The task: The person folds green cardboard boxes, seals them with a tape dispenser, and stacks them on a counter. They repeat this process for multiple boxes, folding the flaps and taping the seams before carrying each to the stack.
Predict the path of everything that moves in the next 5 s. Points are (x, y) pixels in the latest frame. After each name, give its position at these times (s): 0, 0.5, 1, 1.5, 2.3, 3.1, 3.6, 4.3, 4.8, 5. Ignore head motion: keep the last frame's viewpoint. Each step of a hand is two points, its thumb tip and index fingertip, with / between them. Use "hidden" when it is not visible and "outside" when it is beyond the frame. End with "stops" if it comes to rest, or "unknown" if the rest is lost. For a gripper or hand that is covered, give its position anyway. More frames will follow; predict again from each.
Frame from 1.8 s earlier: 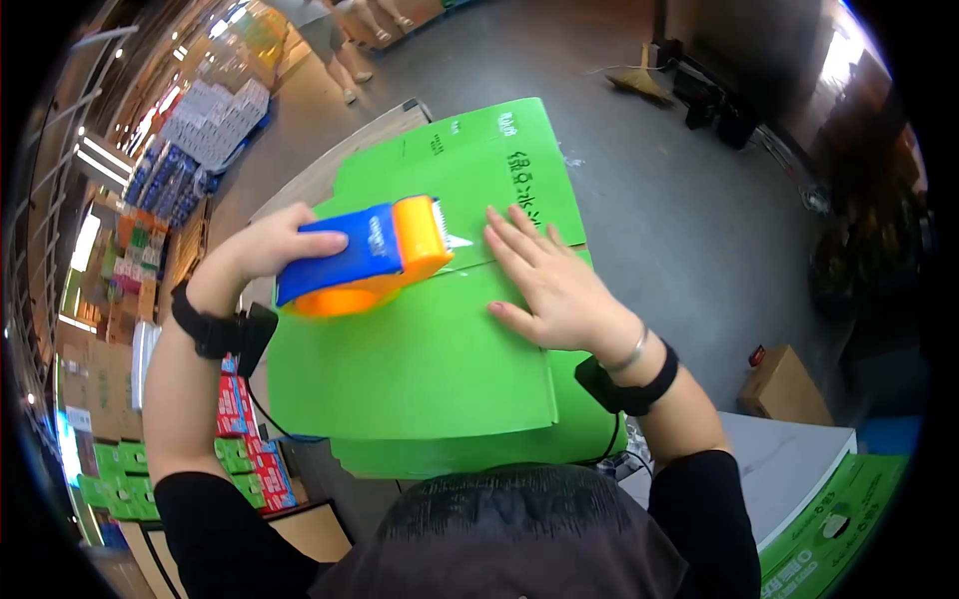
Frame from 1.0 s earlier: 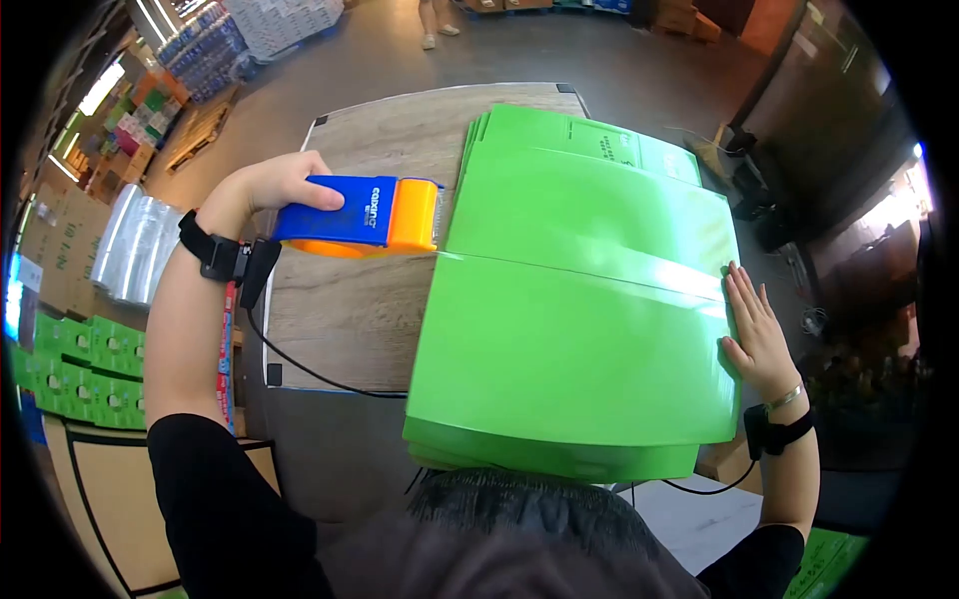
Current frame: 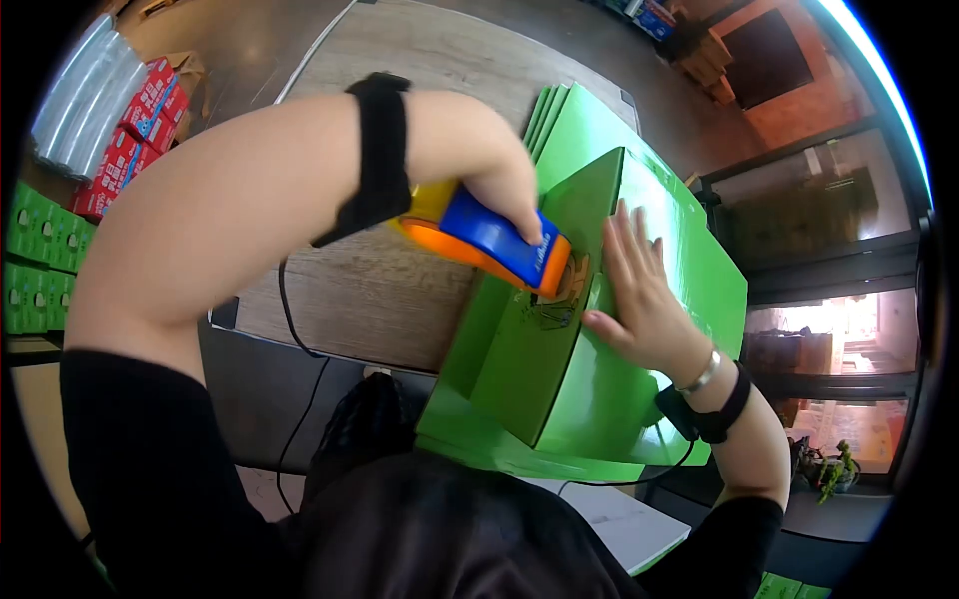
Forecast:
blue and orange tape dispenser: (487, 240) (357, 199) stops
green cardboard box: (607, 307) (620, 312) (689, 369) (706, 375) (704, 383) (691, 380) (678, 400) (825, 407) outside outside
left hand: (534, 248)/(475, 207) (370, 214)/(338, 190) (513, 246)/(474, 169) (655, 358)/(684, 311) (672, 383)/(692, 347) (623, 331)/(604, 238) (609, 329)/(587, 290) (615, 400)/(668, 290) (748, 427)/(784, 388) outside/(735, 581)
right hand: (587, 320)/(621, 221) (583, 309)/(601, 225) (808, 378)/(809, 347) (710, 394)/(722, 351) (718, 390)/(719, 357) (694, 399)/(694, 349) (725, 397)/(719, 362) (762, 489)/(767, 447) outside unknown

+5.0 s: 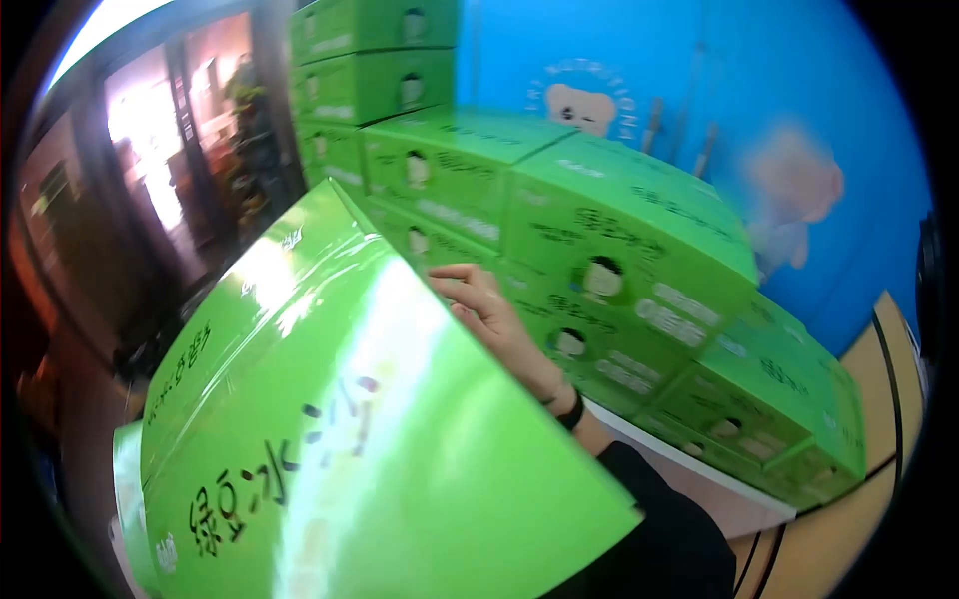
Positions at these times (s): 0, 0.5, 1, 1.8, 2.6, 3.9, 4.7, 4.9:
green cardboard box: (360, 434) (790, 364) (843, 364) (811, 341) (808, 339) (768, 346) hidden hidden
green cardboard box: (129, 487) (129, 487) (129, 487) (129, 487) (129, 487) (129, 487) (212, 506) (198, 489)
left hand: (199, 423)/(177, 386) (720, 335)/(702, 303) (789, 328)/(792, 307) (720, 364)/(713, 353) (736, 413)/(755, 399) (533, 468)/(524, 448) (301, 593)/outside (290, 584)/(291, 591)
right hand: (443, 315)/(429, 271) (828, 424)/(819, 400) (873, 413)/(866, 402) (832, 405)/(843, 396) (831, 407)/(843, 397) (742, 402)/(741, 399) (250, 393)/(249, 382) (240, 402)/(250, 392)

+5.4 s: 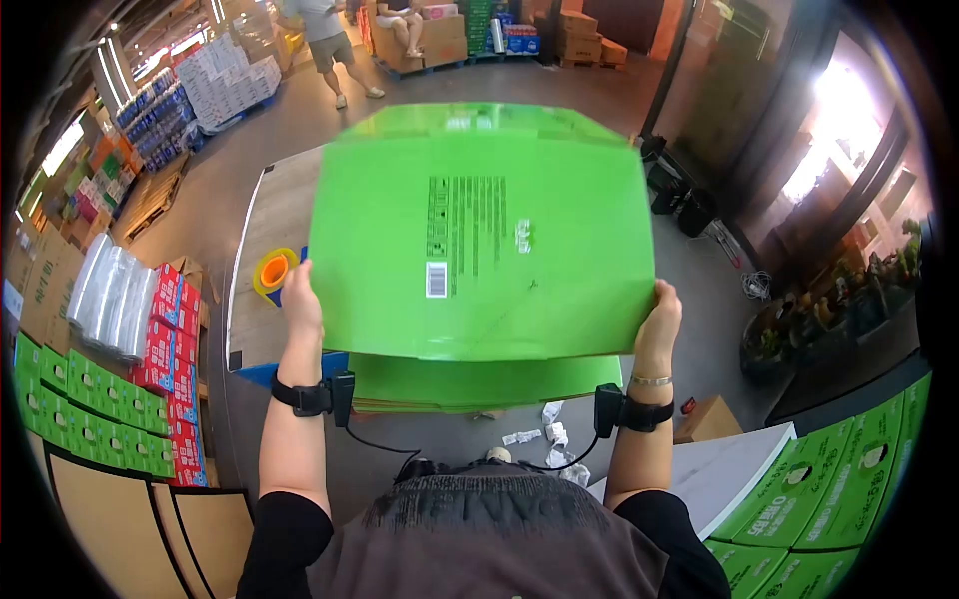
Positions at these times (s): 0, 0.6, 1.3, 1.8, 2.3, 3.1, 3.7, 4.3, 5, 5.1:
green cardboard box: (482, 240) (462, 174) (450, 176) (428, 270) (418, 280) (427, 277) (428, 240) (305, 126) (387, 221) (447, 200)
left hand: (301, 263)/(317, 261) (252, 271)/(270, 259) (419, 180)/(419, 89) (356, 349)/(358, 351) (359, 369)/(364, 368) (352, 363)/(367, 351) (335, 342)/(325, 314) (332, 324)/(294, 279) (347, 300)/(274, 242) (347, 297)/(278, 241)
right hand: (664, 281)/(644, 283) (674, 289)/(646, 278) (602, 131)/(589, 140) (670, 289)/(645, 298) (460, 260)/(474, 246) (562, 327)/(557, 328) (537, 246)/(503, 225) outside/(255, 12) outside unknown

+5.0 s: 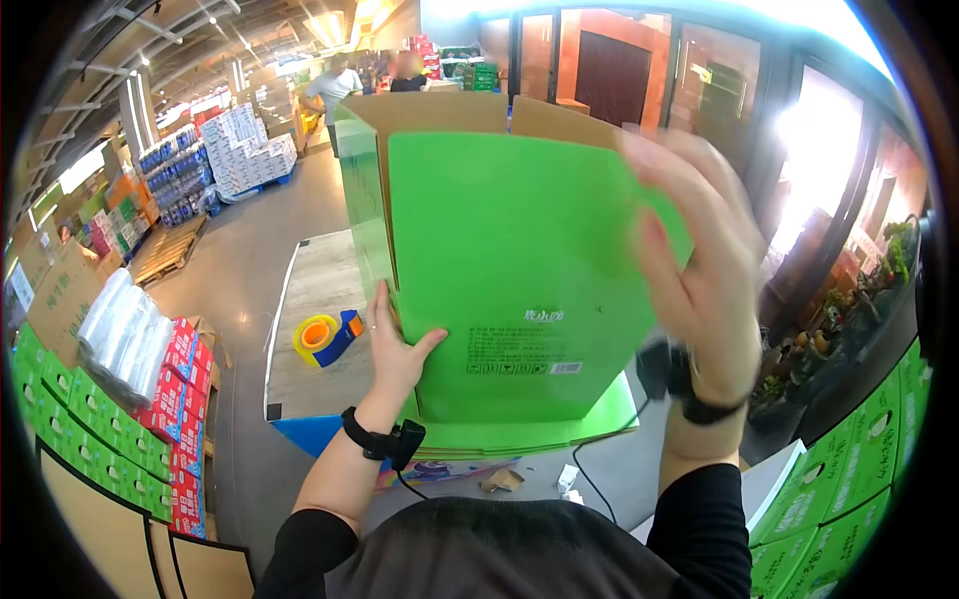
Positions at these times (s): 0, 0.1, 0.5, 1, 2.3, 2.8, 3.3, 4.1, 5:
green cardboard box: (509, 262) (512, 265) (518, 261) (519, 259) (503, 244) (510, 256) (511, 250) (489, 242) (502, 255)
left hand: (444, 333)/(381, 285) (440, 333)/(380, 286) (443, 327)/(383, 282) (445, 328)/(382, 282) (382, 269)/(352, 239) (390, 275)/(356, 244) (369, 242)/(361, 207) (362, 234)/(344, 189) (360, 212)/(379, 216)
right hand: (661, 231)/(658, 211) (761, 509)/(763, 495) outside outside (678, 156)/(673, 181) (701, 156)/(674, 171) (631, 298)/(649, 241) (614, 304)/(601, 288) (628, 283)/(605, 273)

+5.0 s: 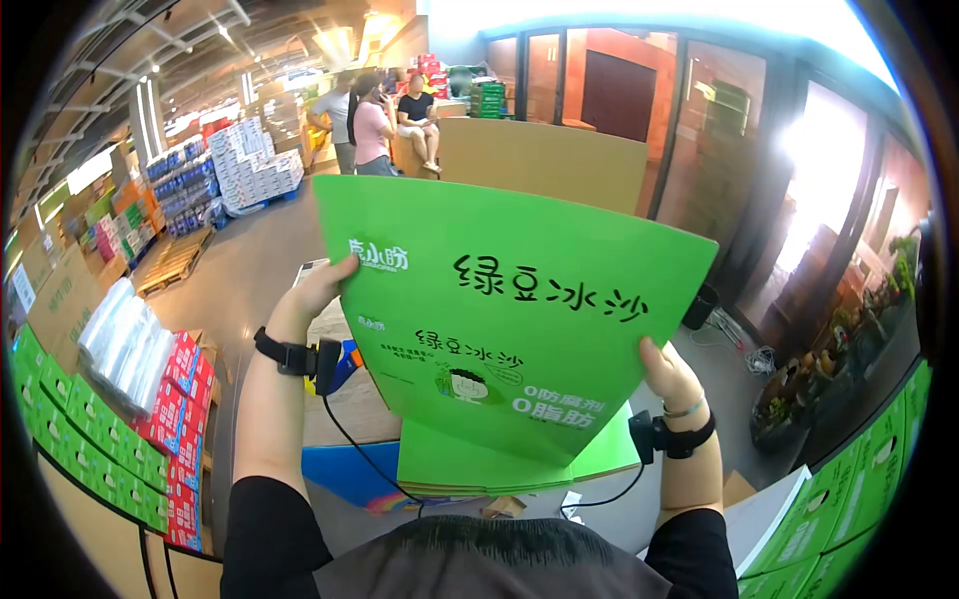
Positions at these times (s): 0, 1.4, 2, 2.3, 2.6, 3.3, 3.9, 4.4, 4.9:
green cardboard box: (502, 307) (507, 307) (504, 317) (503, 327) (504, 325) (500, 325) (500, 324) (500, 318) (503, 306)
left hand: (353, 254)/(374, 255) (400, 267)/(401, 255) (400, 265)/(402, 253) (399, 265)/(401, 253) (393, 266)/(394, 250) (394, 269)/(395, 254) (423, 254)/(420, 221) (419, 257)/(422, 238) (426, 231)/(420, 233)
right hand: (636, 342)/(612, 327) (623, 156)/(626, 131) (607, 222)/(606, 204) (594, 288)/(598, 273) (597, 282)/(609, 268) (597, 287)/(606, 277) (599, 280)/(614, 266) (610, 268)/(607, 270) (614, 266)/(611, 269)

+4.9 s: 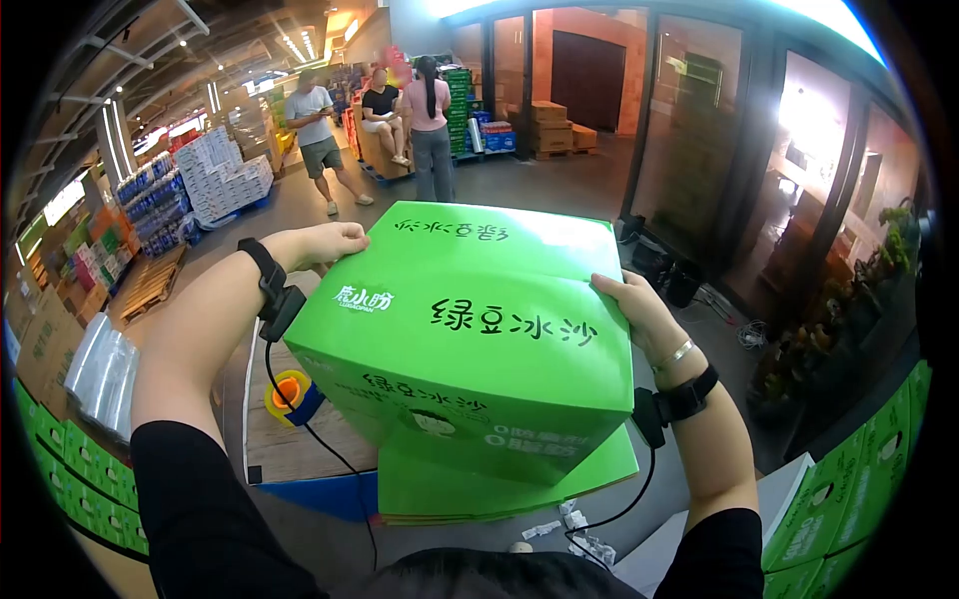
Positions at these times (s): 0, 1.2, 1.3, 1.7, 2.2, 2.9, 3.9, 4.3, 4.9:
green cardboard box: (468, 329) (498, 315) (497, 318) (504, 391) (487, 422) (489, 378) (486, 399) (485, 391) (487, 372)
left hand: (373, 249)/(370, 249) (379, 423)/(373, 407) (379, 427)/(373, 412) (380, 468)/(377, 455) (360, 498)/(366, 477) (313, 383)/(318, 362) (373, 491)/(406, 452) (371, 504)/(415, 472) (375, 480)/(405, 453)
right hand: (594, 275)/(591, 275) (596, 419)/(614, 405) (598, 424)/(608, 412) (594, 473)/(586, 462) (617, 496)/(605, 483) (655, 380)/(641, 359) (636, 454)/(588, 427) (621, 477)/(576, 450) (616, 470)/(577, 446)

